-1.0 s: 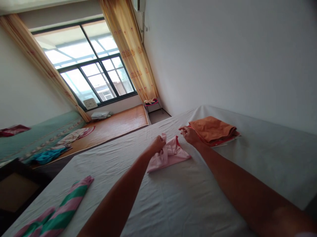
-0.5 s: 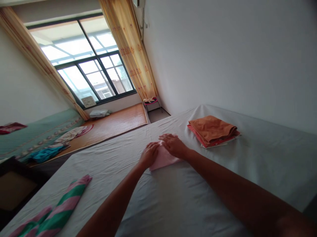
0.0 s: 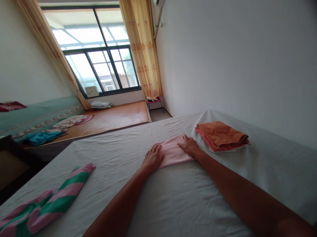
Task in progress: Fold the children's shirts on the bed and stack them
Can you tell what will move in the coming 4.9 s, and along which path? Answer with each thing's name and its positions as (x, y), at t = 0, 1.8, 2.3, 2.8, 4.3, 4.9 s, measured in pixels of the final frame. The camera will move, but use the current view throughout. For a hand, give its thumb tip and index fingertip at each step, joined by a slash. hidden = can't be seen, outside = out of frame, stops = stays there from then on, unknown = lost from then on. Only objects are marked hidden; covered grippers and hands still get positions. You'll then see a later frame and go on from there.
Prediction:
light pink shirt: (173, 151) (217, 137) (221, 136) stops
green and pink striped shirt: (52, 203) (52, 203) (52, 203) (52, 201) (158, 161) (163, 143)
left hand: (164, 154)/(161, 146) (160, 155)/(160, 150) (162, 165)/(164, 157) (71, 189)/(69, 189) (152, 196)/(159, 197) (129, 152)/(130, 153)
right hand: (179, 143)/(183, 134) (212, 129)/(214, 127) unknown

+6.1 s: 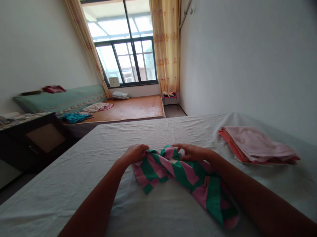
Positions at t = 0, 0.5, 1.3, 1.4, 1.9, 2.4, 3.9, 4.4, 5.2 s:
green and pink striped shirt: (181, 172) (173, 160) (181, 151) (181, 151) (177, 153) (177, 159) (175, 160) (173, 163) (169, 160)
left hand: (145, 155)/(149, 154) (130, 142)/(130, 143) (141, 163)/(157, 157) (144, 163)/(161, 160) (133, 167)/(137, 168) (144, 145)/(148, 143) (144, 154)/(144, 144) (121, 177)/(127, 160) (138, 147)/(139, 141)
right hand: (180, 159)/(173, 151) (203, 134)/(199, 132) (214, 167)/(204, 164) (224, 180)/(209, 177) (227, 184)/(212, 181) (197, 141)/(194, 138) (195, 144)/(191, 140) (197, 145)/(193, 142) (196, 142)/(193, 140)

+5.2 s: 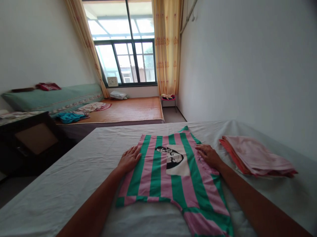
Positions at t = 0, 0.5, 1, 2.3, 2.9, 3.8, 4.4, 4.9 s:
green and pink striped shirt: (171, 168) (171, 168) (170, 169) (170, 173) (170, 171) (170, 171) (172, 172) (171, 154)
left hand: (140, 154)/(141, 147) (140, 154)/(141, 147) (140, 154)/(140, 147) (140, 154)/(141, 147) (142, 150)/(145, 149) (151, 166)/(157, 157) (123, 199)/(129, 201) (141, 147)/(141, 147)
right hand: (199, 151)/(195, 148) (200, 151)/(196, 148) (189, 128)/(185, 124) (187, 137)/(187, 136) (187, 152)/(184, 145) (197, 154)/(193, 147) (232, 235)/(223, 233) (199, 147)/(198, 149)

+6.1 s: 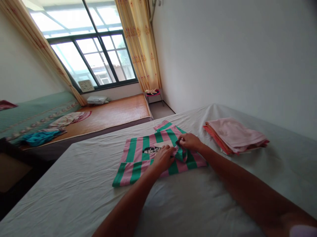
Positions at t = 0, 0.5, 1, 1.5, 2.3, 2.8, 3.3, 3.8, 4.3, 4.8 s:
left hand: (173, 158)/(177, 152) (161, 144)/(160, 139) (165, 147)/(161, 136) (162, 150)/(168, 144) (167, 149)/(170, 145) (165, 151)/(164, 144) (131, 148)/(128, 145) (130, 142)/(132, 138) (128, 142)/(131, 140) (124, 161)/(129, 158)
right hand: (181, 142)/(179, 140) (183, 134)/(181, 133) (182, 142)/(181, 137) (190, 143)/(188, 146) (182, 145)/(176, 145) (172, 152)/(170, 144) (172, 153)/(170, 145) (172, 126)/(172, 125) (168, 122)/(167, 122) (186, 159)/(177, 150)

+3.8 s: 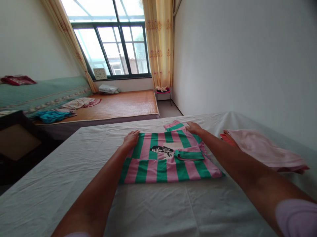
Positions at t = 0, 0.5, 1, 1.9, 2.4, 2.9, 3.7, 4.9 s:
green and pink striped shirt: (167, 157) (167, 155) (168, 163) (169, 163) (170, 163) (168, 163) (162, 163) (184, 163)
left hand: (138, 136)/(140, 132) (136, 136)/(140, 135) (131, 155)/(137, 154) (130, 155)/(132, 156) (176, 160)/(180, 154) (178, 151)/(175, 137) (182, 159)/(182, 149) (164, 148)/(160, 147)
right hand: (185, 127)/(185, 126) (182, 122)/(181, 122) (202, 167)/(191, 155) (212, 158)/(211, 160) (210, 170)/(203, 171) (204, 154)/(201, 154) (188, 159)/(183, 148) (214, 142)/(208, 138)

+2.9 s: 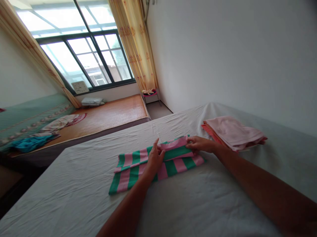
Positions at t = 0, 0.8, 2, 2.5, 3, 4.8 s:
green and pink striped shirt: (156, 163) (151, 165) (170, 160) (188, 156) (177, 155) hidden
left hand: (164, 150)/(160, 138) (169, 156)/(169, 147) (149, 151)/(146, 151) (195, 140)/(189, 141) (174, 159)/(170, 149) (164, 160)/(163, 153)
right hand: (185, 148)/(185, 148) (174, 155)/(169, 146) (195, 134)/(190, 131) (200, 130)/(195, 129) (178, 154)/(175, 146) unknown

